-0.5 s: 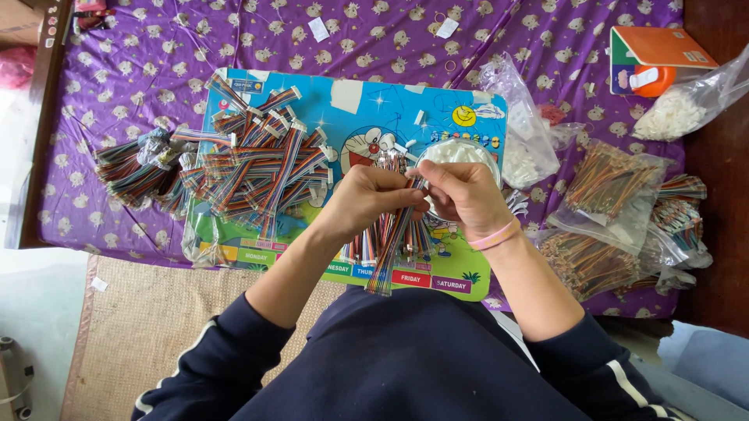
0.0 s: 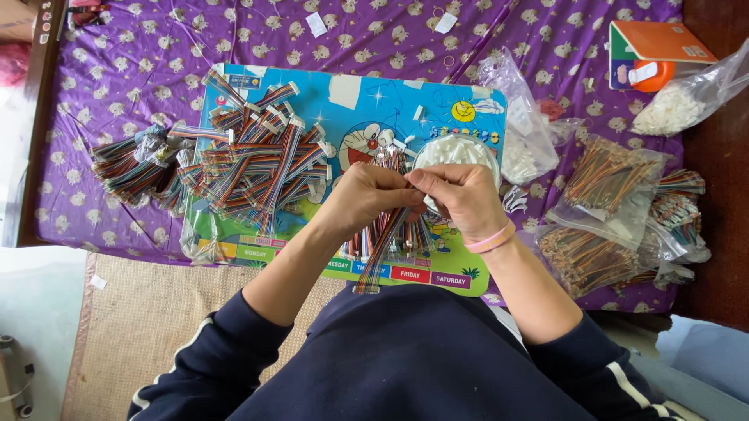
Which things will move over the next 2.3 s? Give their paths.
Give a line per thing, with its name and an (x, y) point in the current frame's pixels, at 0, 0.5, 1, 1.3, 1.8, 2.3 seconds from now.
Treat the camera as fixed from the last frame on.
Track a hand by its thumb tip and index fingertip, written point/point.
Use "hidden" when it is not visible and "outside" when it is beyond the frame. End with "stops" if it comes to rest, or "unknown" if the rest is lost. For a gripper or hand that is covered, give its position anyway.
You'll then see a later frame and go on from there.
multicolored ribbon wire cable: (385, 236) (376, 213) (372, 234) (362, 227) (360, 220) (360, 217)
small white plastic connector: hidden (443, 173) (423, 202) stops
left hand: (419, 196)/(418, 197) (401, 174)/(409, 180) (413, 212)/(419, 217) (405, 219)/(410, 226) (404, 220)/(403, 225) (403, 220)/(403, 225)
right hand: (413, 176)/(412, 186) (435, 180)/(414, 165) (424, 208)/(417, 187) (425, 215)/(417, 201) stops

